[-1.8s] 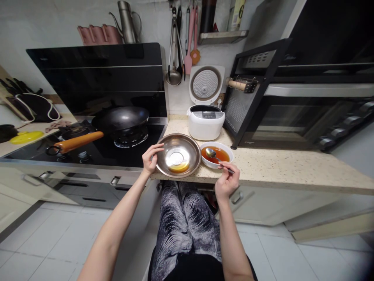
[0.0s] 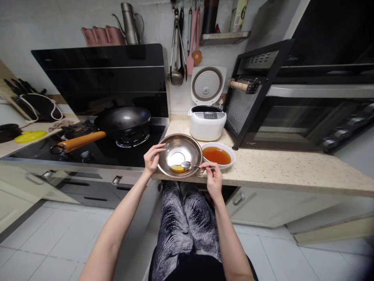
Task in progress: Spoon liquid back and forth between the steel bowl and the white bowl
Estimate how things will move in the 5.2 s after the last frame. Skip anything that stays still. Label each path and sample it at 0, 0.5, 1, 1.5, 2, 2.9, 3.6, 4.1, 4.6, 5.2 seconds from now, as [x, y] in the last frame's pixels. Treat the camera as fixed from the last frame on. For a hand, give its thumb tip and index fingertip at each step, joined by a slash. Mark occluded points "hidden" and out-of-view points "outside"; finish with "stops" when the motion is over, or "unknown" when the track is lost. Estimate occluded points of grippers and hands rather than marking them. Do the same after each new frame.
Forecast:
metal spoon: [196, 166] [193, 169] [192, 168] [198, 163] [210, 159] [216, 158] [200, 164] [195, 167] [193, 168] [191, 167]
right hand: [207, 166]/[203, 167] [203, 166]/[201, 168] [206, 165]/[204, 167] [213, 164]/[212, 166] [226, 161]/[225, 162] [215, 168]/[210, 166] [212, 165]/[209, 167] [207, 166]/[203, 168] [202, 167]/[200, 169] [205, 165]/[204, 167]

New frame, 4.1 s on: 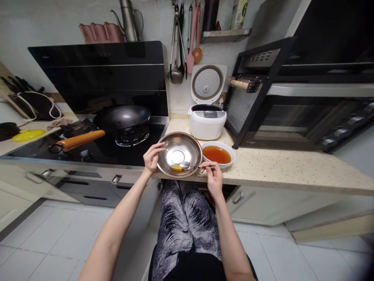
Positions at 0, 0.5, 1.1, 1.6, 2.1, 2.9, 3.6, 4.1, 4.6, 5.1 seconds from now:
metal spoon: [195, 166] [193, 167] [191, 166] [202, 161] [219, 157] [218, 155] [200, 163] [196, 166] [192, 168] [189, 167]
right hand: [207, 165]/[204, 167] [202, 166]/[200, 168] [206, 164]/[204, 166] [218, 161]/[216, 162] [236, 160]/[233, 162] [217, 168]/[210, 164] [213, 164]/[209, 166] [207, 166]/[203, 167] [201, 166]/[199, 168] [199, 166]/[197, 169]

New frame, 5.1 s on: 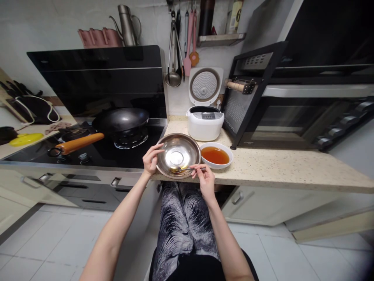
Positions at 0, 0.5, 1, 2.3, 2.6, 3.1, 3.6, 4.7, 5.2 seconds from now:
metal spoon: [188, 169] [193, 164] [204, 159] [218, 158] [204, 163] [195, 166] [194, 168] [186, 166] [195, 162]
right hand: [197, 167]/[196, 170] [206, 165]/[204, 168] [218, 161]/[215, 163] [222, 168]/[217, 165] [217, 167]/[213, 168] [206, 168]/[201, 168] [204, 167]/[200, 169] [198, 167]/[196, 170] [208, 164]/[205, 166]

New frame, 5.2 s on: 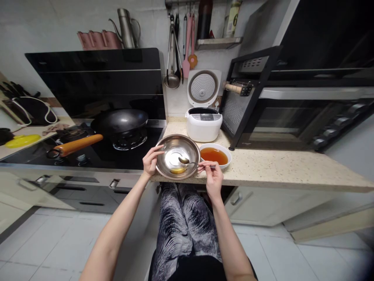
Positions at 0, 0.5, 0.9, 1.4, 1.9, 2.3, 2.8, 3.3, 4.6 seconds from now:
metal spoon: [195, 162] [202, 157] [213, 154] [215, 157] [215, 158] [210, 161] [193, 168] stops
right hand: [207, 164]/[204, 167] [214, 159]/[212, 161] [226, 158]/[223, 159] [216, 166]/[211, 165] [215, 170]/[208, 167] [220, 169]/[218, 169] [204, 170]/[200, 172] [203, 167]/[200, 169] [205, 166]/[205, 168]

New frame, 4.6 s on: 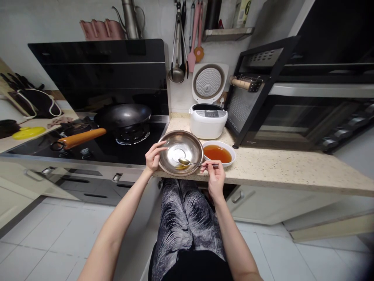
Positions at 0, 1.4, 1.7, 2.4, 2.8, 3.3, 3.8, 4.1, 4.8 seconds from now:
metal spoon: [194, 163] [218, 153] [218, 153] [197, 164] [196, 163] [191, 166] [187, 167] [191, 163] [209, 152]
right hand: [209, 163]/[208, 165] [221, 166]/[212, 164] [221, 167]/[212, 165] [208, 167]/[204, 168] [206, 163]/[202, 165] [203, 165]/[202, 167] [199, 166]/[198, 168] [204, 163]/[203, 165] [223, 153]/[223, 155]

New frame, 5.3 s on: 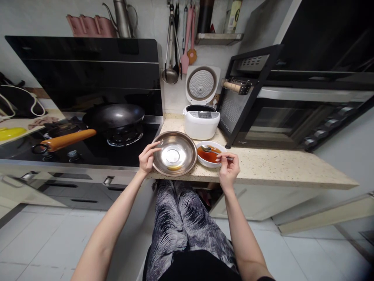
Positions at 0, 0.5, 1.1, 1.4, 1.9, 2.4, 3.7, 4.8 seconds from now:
metal spoon: [216, 153] [211, 154] [216, 155] [206, 159] [191, 163] [189, 164] [205, 155] [213, 155]
right hand: [224, 155]/[222, 157] [213, 168]/[204, 166] [222, 164]/[219, 163] [218, 164]/[216, 167] [204, 162]/[201, 165] [200, 160]/[198, 163] [222, 157]/[219, 159] [215, 171]/[206, 170]

